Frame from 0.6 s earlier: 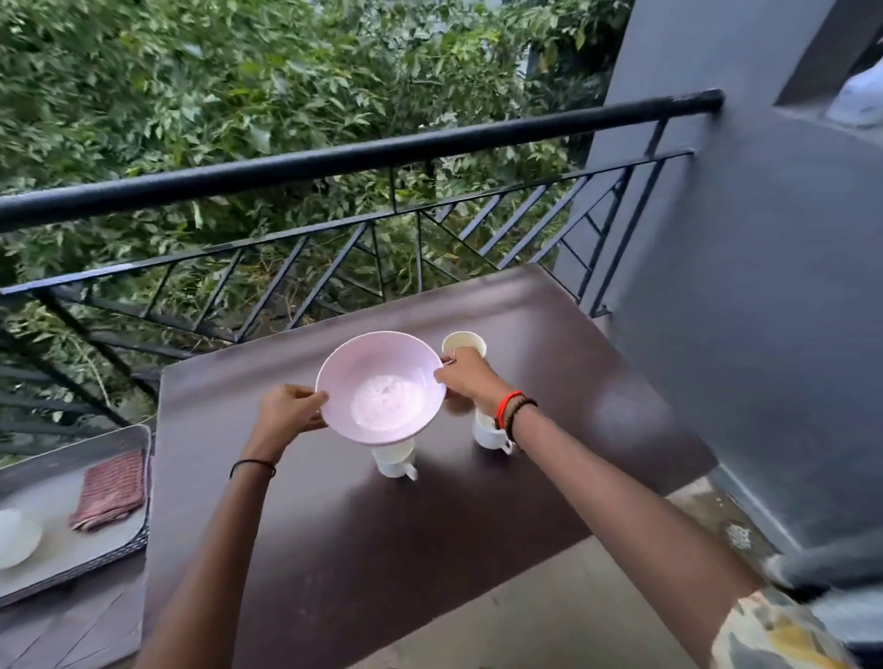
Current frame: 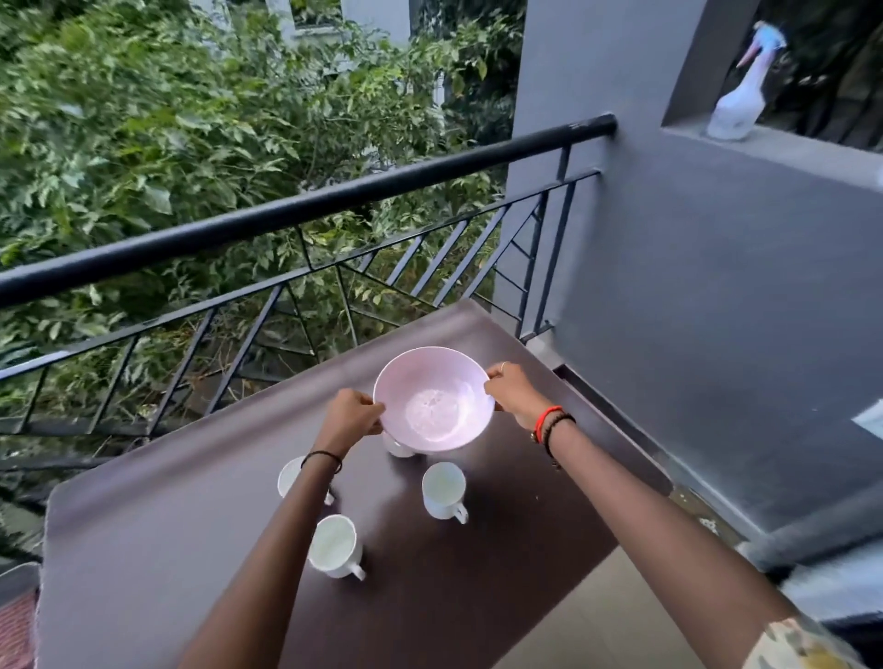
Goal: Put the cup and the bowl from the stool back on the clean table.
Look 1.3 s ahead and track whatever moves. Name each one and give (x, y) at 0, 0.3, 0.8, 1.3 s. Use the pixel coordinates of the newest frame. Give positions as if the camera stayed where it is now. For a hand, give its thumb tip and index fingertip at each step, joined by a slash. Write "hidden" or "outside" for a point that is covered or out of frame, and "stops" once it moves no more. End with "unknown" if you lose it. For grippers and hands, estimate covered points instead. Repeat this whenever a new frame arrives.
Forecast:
pink bowl: (433, 399) (480, 385) (504, 393) (506, 398)
left hand: (377, 411)/(380, 424) (424, 397)/(430, 407) (458, 405)/(455, 407) (459, 411)/(456, 412)
right hand: (493, 391)/(486, 388) (535, 378)/(525, 379) (551, 382)/(541, 381) (550, 383)/(542, 379)

